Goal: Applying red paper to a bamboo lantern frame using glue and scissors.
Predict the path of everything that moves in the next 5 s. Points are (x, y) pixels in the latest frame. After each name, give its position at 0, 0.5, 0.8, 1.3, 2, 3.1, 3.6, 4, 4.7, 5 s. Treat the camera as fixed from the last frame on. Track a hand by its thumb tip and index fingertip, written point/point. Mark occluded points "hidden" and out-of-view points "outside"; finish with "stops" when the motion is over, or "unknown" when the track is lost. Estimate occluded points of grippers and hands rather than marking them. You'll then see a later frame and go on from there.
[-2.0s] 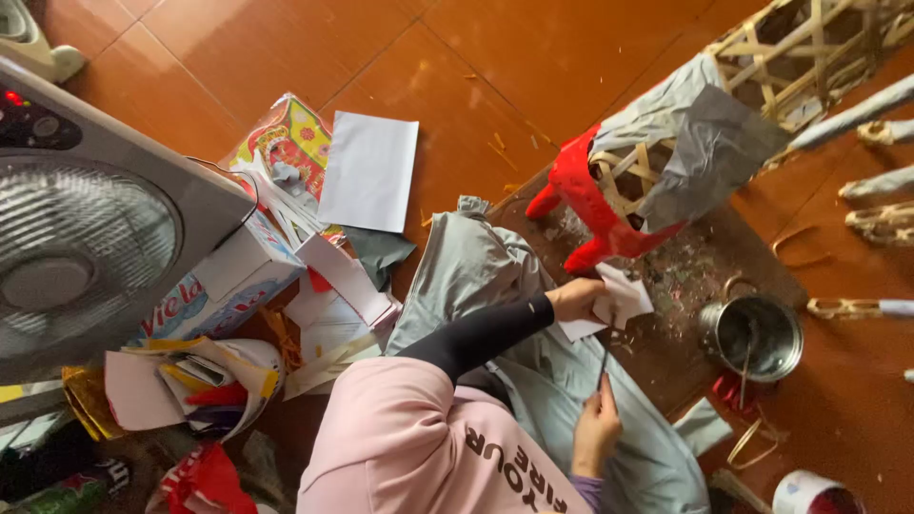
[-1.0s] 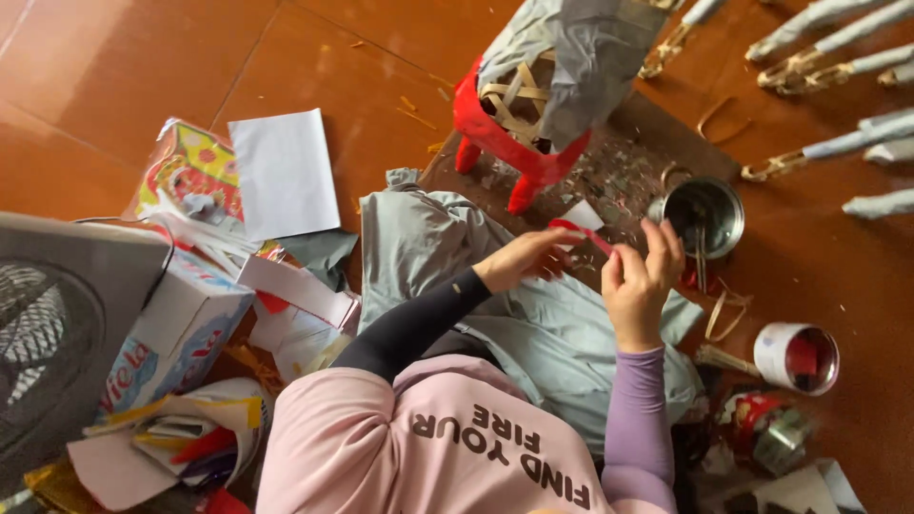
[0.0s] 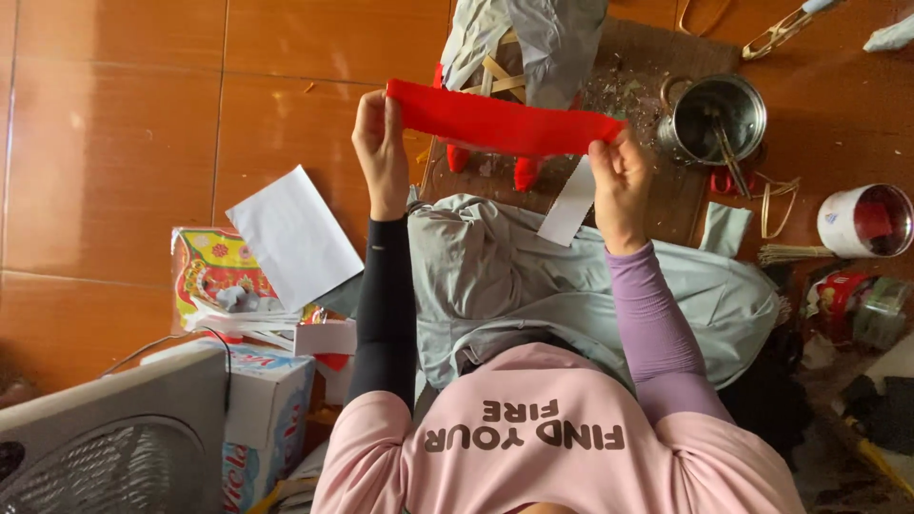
wide red paper strip with white back: (504, 124) (507, 121) (508, 121) (505, 126) (502, 123) (491, 141) stops
left hand: (390, 97)/(403, 95) (406, 75)/(417, 74) (420, 61)/(434, 64) (422, 67)/(436, 41) (392, 88)/(387, 49) (490, 213)/(495, 208) (597, 285)/(603, 284) (622, 436)/(641, 434) (620, 422)/(632, 425) (619, 424)/(631, 427)
right hand: (593, 139)/(586, 133) (587, 134)/(595, 147) (593, 106)/(589, 91) (581, 104)/(591, 63) (556, 136)/(591, 74) (649, 269)/(642, 249) (750, 332)/(740, 293) (704, 430)/(708, 429) (679, 489)/(669, 480) (687, 409)/(697, 404)

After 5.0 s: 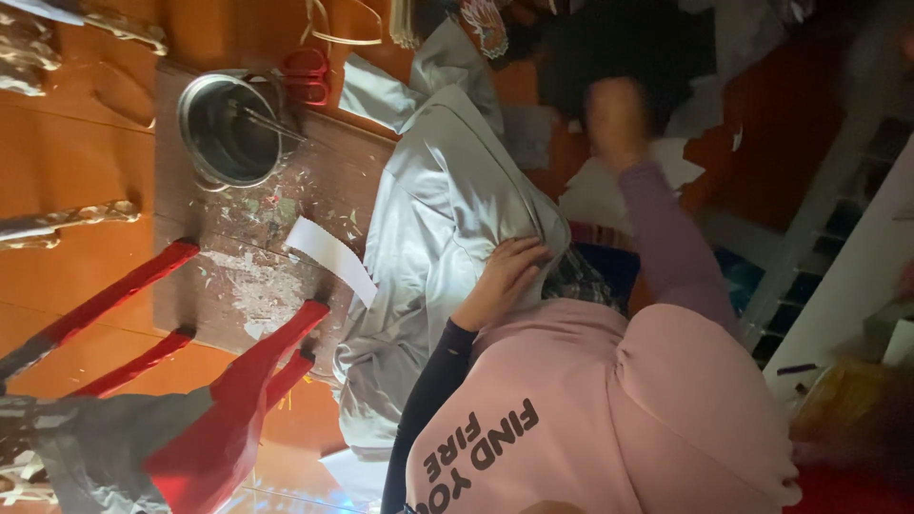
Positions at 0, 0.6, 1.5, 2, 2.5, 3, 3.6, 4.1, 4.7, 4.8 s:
grey patterned paper piece: (526, 136) (554, 54) (385, 243) (376, 249) (351, 258) (309, 256) (173, 340) (155, 359) (169, 347) (173, 347)
red-handled scissors: (303, 81) (303, 81) (303, 81) (300, 75) (371, 47) outside (253, 361) (259, 386) (243, 407) (258, 377)
left hand: (534, 268)/(546, 250) (528, 267)/(537, 247) (373, 254)/(377, 251) (367, 265)/(373, 259) (344, 277)/(346, 261) (314, 277)/(310, 264) (205, 348)/(184, 334) (187, 363)/(158, 358) (197, 349)/(172, 344) (200, 349)/(175, 343)
right hand: (600, 96)/(597, 79) (566, 56)/(569, 35) (327, 73)/(336, 78) (313, 64)/(301, 42) (390, 58)/(396, 51) outside (347, 285)/(339, 268) (351, 306)/(339, 285) (349, 312)/(338, 291) (355, 292)/(343, 270)

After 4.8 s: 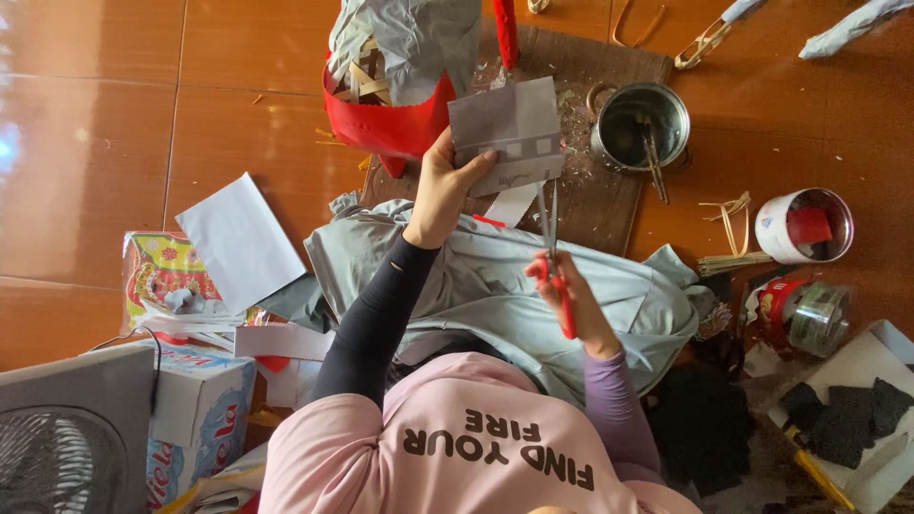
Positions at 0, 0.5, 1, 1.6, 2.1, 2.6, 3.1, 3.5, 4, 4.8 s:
grey patterned paper piece: (506, 136) (486, 196) (503, 202) (509, 206) (511, 180) (539, 183) (549, 187) (528, 161) (521, 162) (517, 175)
red-handled scissors: (553, 267) (634, 211) (653, 216) stops
wooden glue brush: (654, 167) (654, 167) (656, 124) (615, 153) (606, 167) (572, 217) (551, 215) (543, 235) (578, 228) (562, 250)
left hand: (491, 152)/(488, 121) (476, 205)/(478, 178) (479, 202)/(488, 185) (484, 210)/(490, 193) (491, 195)/(501, 159) (516, 218)/(534, 159) (519, 217)/(539, 176) (489, 149)/(517, 142) (482, 143)/(508, 113) (490, 158)/(516, 147)
right hand: (539, 284)/(536, 257) (632, 214)/(636, 207) (647, 143)/(647, 147) (606, 186)/(616, 172) (609, 220)/(605, 200) (588, 267)/(585, 246) (579, 266)/(580, 247) (573, 281)/(573, 266) (593, 279)/(593, 264) (568, 276)/(575, 264)

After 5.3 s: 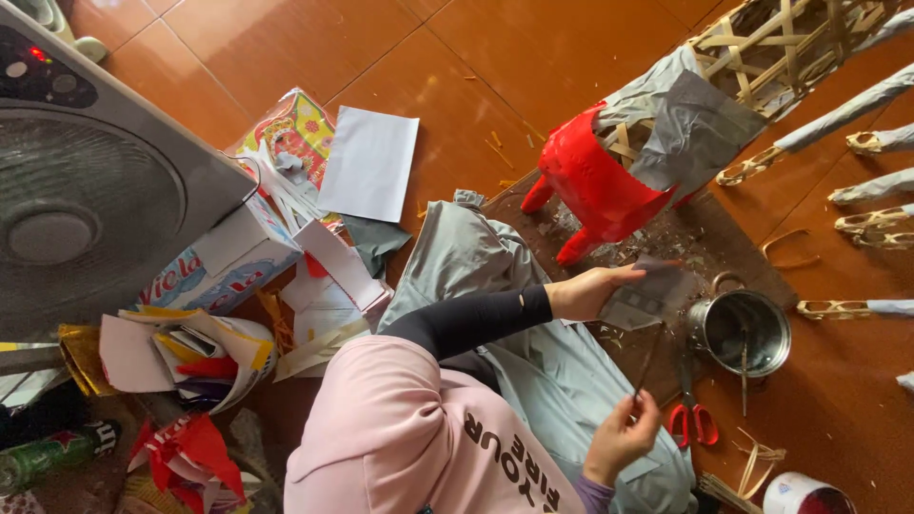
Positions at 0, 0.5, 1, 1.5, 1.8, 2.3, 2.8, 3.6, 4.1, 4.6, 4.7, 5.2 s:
grey patterned paper piece: (647, 294) (671, 297) (680, 312) (685, 315) (680, 320) (692, 297) (673, 296) (659, 283) (683, 54) outside outside outside
wooden glue brush: (647, 364) (653, 358) (653, 343) (693, 343) (689, 335) (620, 341) (618, 363) (761, 355) stops
left hand: (640, 270)/(657, 279) (628, 226)/(649, 271) (640, 289)/(663, 281) (640, 299)/(673, 285) (646, 300)/(669, 294) (637, 273)/(656, 252) (635, 263)/(657, 269) (622, 254)/(648, 271) (552, 204)/(595, 231) outside outside outside
right hand: (630, 398)/(643, 393) (649, 394)/(659, 391) (656, 391)/(667, 385) (685, 394)/(697, 389) (679, 389)/(691, 382) (628, 395)/(638, 390) (631, 411)/(637, 403) (665, 314)/(673, 297) (712, 78)/(717, 84) outside outside outside/(788, 4)

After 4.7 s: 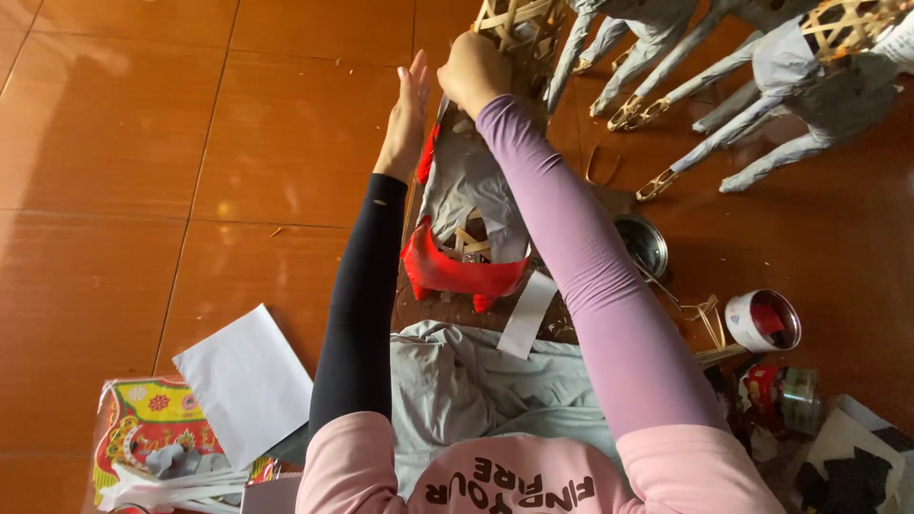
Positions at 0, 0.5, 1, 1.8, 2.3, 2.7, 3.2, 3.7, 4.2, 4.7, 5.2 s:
grey patterned paper piece: (443, 97) (446, 104) (452, 110) (480, 108) (481, 122) (481, 122) (498, 132) (548, 135) (680, 160) stops
bamboo animal frame with red legs: (474, 174) (474, 174) (478, 181) (482, 184) (480, 185) (455, 156) (466, 166) (485, 163) (465, 165) (498, 249) (498, 247)
left hand: (403, 71)/(421, 52) (429, 84)/(446, 70) (432, 90)/(429, 67) (476, 121)/(449, 64) (382, 181)/(370, 158) (401, 294)/(402, 283) (470, 282)/(471, 270) (465, 275)/(461, 261) (437, 291)/(430, 282) (439, 302)/(435, 295) (433, 313)/(431, 310)
right hand: (450, 64)/(455, 71) (470, 55)/(477, 79) (511, 114)/(541, 79) (508, 119)/(543, 83) (517, 137)/(532, 103) (445, 153)/(444, 159) (416, 170)/(415, 164) (431, 159)/(438, 131) (552, 287)/(554, 288) (517, 323)/(523, 307) (501, 324)/(508, 306)

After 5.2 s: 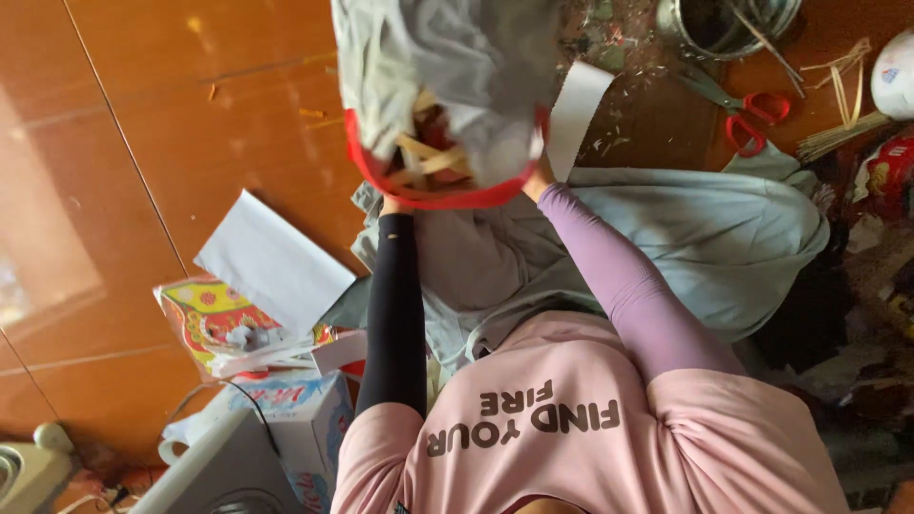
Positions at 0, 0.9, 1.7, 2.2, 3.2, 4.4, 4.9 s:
narrow white-backed red paper strip: (574, 117) (574, 117) (531, 164) (522, 162) (514, 149) (527, 145) (535, 122)
wooden glue brush: (765, 43) (765, 43) (742, 78) (690, 56) (550, 152) (556, 173) (548, 226)
bamboo animal frame with red legs: (446, 50) (301, 32) stops
left hand: (416, 144)/(415, 140) (312, 251)/(291, 238) (470, 177)/(457, 155) (472, 181)/(458, 162) (492, 180)/(500, 167) (505, 169)/(518, 164) (504, 101)/(524, 95)
right hand: (494, 142)/(501, 114) (436, 382)/(422, 371) (612, 99)/(621, 56) (635, 75)/(639, 67) (586, 173)/(577, 154) (581, 206)/(569, 185) (565, 243)/(560, 212)

